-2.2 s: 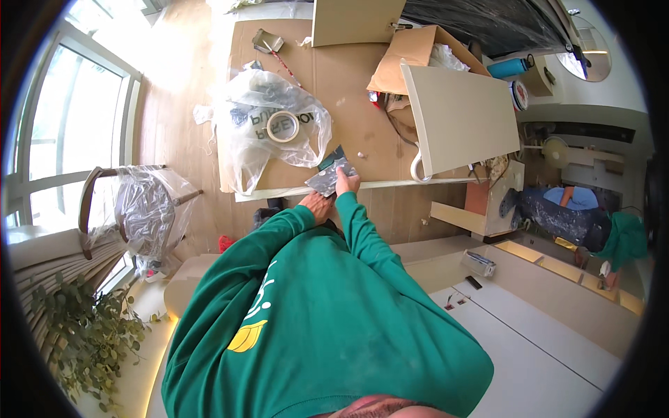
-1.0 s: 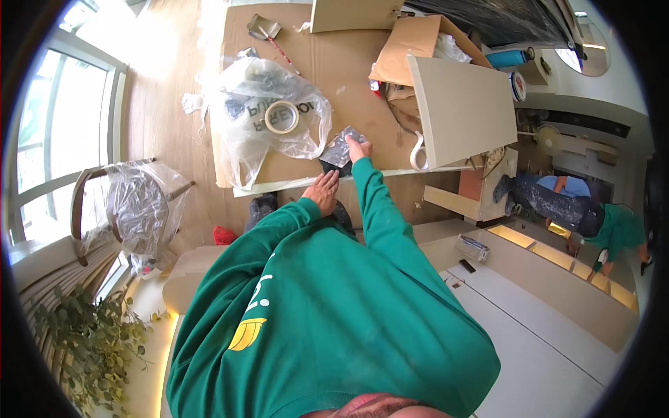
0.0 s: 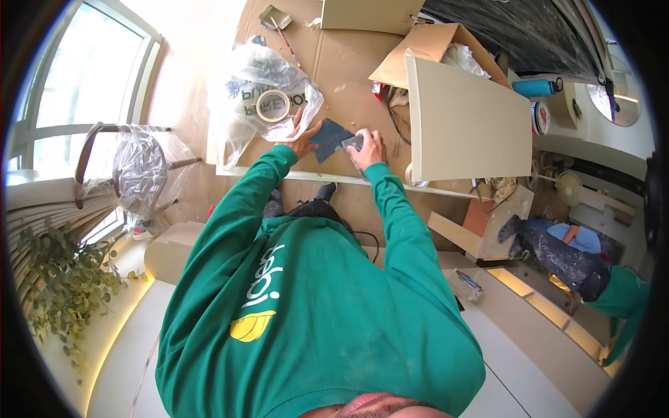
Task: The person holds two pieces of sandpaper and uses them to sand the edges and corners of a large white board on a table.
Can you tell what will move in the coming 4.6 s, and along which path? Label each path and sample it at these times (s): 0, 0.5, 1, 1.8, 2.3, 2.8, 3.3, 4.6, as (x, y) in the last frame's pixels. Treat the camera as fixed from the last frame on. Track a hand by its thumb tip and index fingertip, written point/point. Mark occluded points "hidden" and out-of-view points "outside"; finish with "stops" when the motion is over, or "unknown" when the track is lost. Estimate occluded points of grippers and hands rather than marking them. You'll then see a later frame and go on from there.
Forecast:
worn gray sandpaper piece: (354, 144) (351, 144) (350, 149) (335, 138) (330, 136) (338, 149) (351, 153) (382, 201)
right hand: (351, 148)/(359, 135) (347, 147)/(355, 135) (345, 153)/(352, 141) (329, 146)/(334, 136) (324, 151)/(325, 138) (328, 160)/(329, 148) (347, 160)/(353, 150) (390, 186)/(390, 184)

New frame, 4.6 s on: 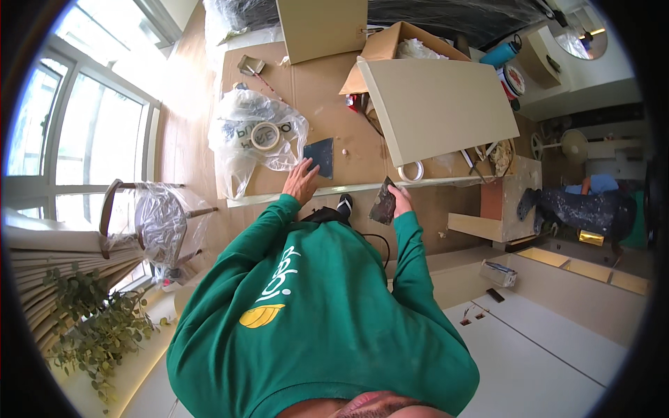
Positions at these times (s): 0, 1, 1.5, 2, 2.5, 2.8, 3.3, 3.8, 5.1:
worn gray sandpaper piece: (385, 202) (348, 146) (342, 146) (343, 143) (343, 159) (333, 149) (336, 156) (339, 164) (337, 164)
left hand: (316, 185)/(318, 167) (312, 174)/(311, 147) stops
right hand: (388, 185)/(388, 185) (341, 140)/(349, 129) (340, 150)/(343, 137) (339, 146)/(344, 133) (341, 168)/(340, 155) (330, 154)/(333, 142) (334, 162)/(335, 150) (337, 171)/(334, 160) (337, 170)/(333, 160)

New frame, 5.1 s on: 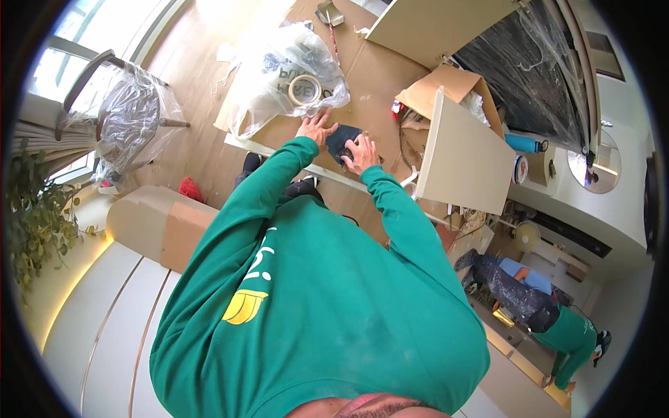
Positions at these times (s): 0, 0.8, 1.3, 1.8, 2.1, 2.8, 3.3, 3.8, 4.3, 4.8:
worn gray sandpaper piece: (349, 155) (349, 159) (361, 164) (356, 150) (348, 152) (355, 151) (357, 151) (337, 138) (334, 143) (334, 144)
left hand: (324, 151)/(337, 126) (323, 149)/(335, 125) (324, 152)/(337, 129) (314, 153)/(327, 141) (313, 155)/(327, 142) (313, 158)/(329, 145) (314, 155)/(329, 143) (305, 153)/(323, 142) (304, 150)/(322, 136) (304, 147)/(320, 130)
right hand: (346, 160)/(349, 149) (344, 167)/(345, 158) (361, 149)/(374, 147) (360, 136)/(374, 138) (349, 141)/(363, 140) (361, 138)/(375, 142) (364, 138)/(378, 143) (333, 136)/(347, 131) (331, 145)/(341, 135) (331, 149)/(337, 139)

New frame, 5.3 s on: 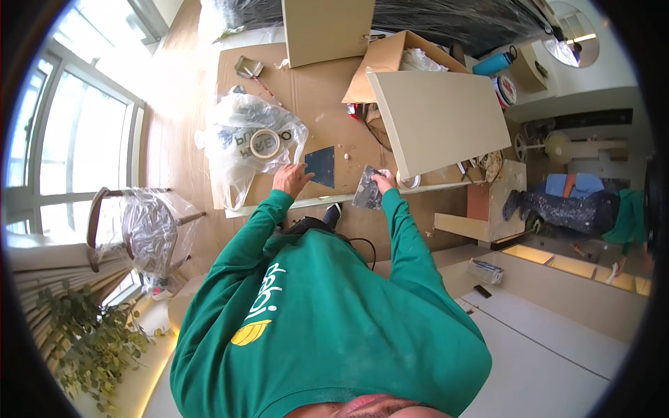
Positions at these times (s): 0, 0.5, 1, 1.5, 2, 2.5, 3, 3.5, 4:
dark blue metal scraper blade: (320, 166) (310, 158) (309, 155) (303, 142) (323, 139) (329, 120) (315, 102) (297, 123) (268, 171)
worn gray sandpaper piece: (368, 188) (356, 178) (383, 217) (371, 206) (381, 141) (379, 164) (376, 117) (342, 116) (323, 143)
left hand: (309, 180)/(305, 162) (302, 169)/(296, 145) (301, 162)/(292, 129) (290, 137)/(296, 135) (296, 133)/(310, 133) (304, 106)/(305, 127) (294, 87)/(287, 108) (273, 103)/(279, 122) (295, 172)/(293, 182)
right hand: (370, 174)/(375, 172) (363, 171)/(369, 165) (391, 214)/(387, 210) (383, 201)/(376, 193) (399, 150)/(395, 137) (389, 158)/(390, 162) (388, 107)/(389, 103) (350, 105)/(359, 100) (332, 132)/(339, 122)

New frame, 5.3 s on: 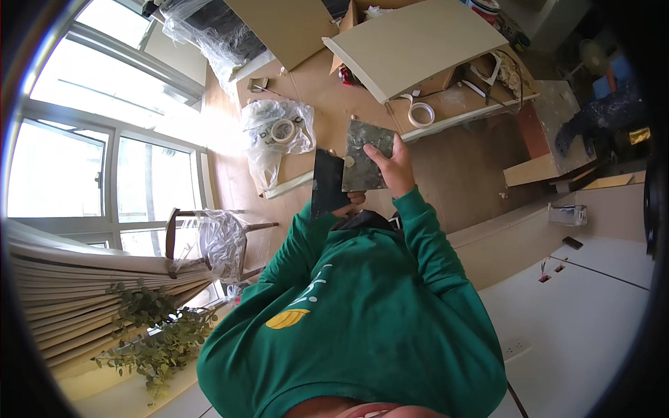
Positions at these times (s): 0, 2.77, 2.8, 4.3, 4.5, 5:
dark blue metal scraper blade: (328, 184) (284, 89) (290, 83) (538, 76) (537, 82) (495, 78)
worn gray sandpaper piece: (366, 156) (325, 124) stops
left hand: (330, 163)/(358, 166) (274, 93)/(275, 86) (271, 83)/(281, 75) (529, 63)/(533, 70) (526, 69)/(529, 74) (479, 77)/(484, 75)
right hand: (366, 146)/(375, 129) (449, 238)/(456, 235) (448, 254)/(457, 252) (539, 214)/(533, 216) (554, 215)/(547, 218) (520, 56)/(517, 57)

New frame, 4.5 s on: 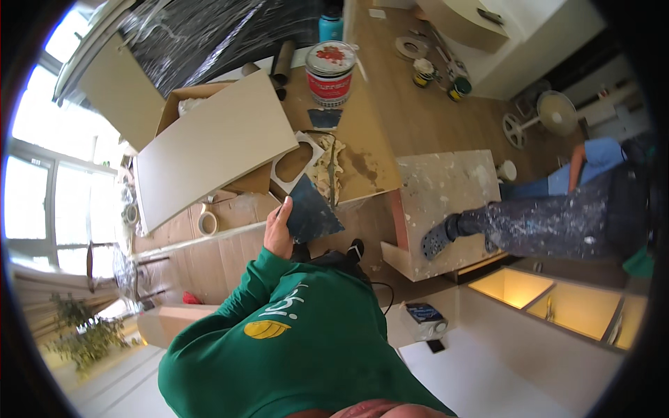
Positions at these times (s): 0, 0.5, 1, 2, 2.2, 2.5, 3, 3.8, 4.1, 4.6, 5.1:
dark blue metal scraper blade: (310, 212) (226, 219) (188, 268) (305, 110) (334, 90) (330, 88) (310, 70) (327, 58) (335, 57) (340, 54) (340, 86)
dark scraper blade with putty-stained edges: (325, 118) (325, 118) (334, 110) (384, 67) (349, 88) (357, 75) (401, 56) (370, 76) (357, 119) (434, 158) (468, 64)
left hand: (287, 198)/(303, 199) (201, 223)/(214, 215) (174, 283)/(179, 273) (278, 95)/(298, 92) (320, 68)/(347, 72) (313, 65)/(336, 67) (279, 53)/(301, 50) (295, 37)/(317, 41) (306, 32)/(325, 37) (306, 27)/(331, 29) (312, 51)/(335, 55)
right hand: (372, 331)/(367, 330) (382, 132)/(382, 131) (334, 126)/(348, 129) (404, 98)/(401, 77) (378, 137)/(353, 130) (383, 124)/(355, 117) (448, 63)/(445, 38) (405, 97)/(412, 50) (396, 107)/(397, 67) (423, 112)/(402, 119) (481, 78)/(488, 65)

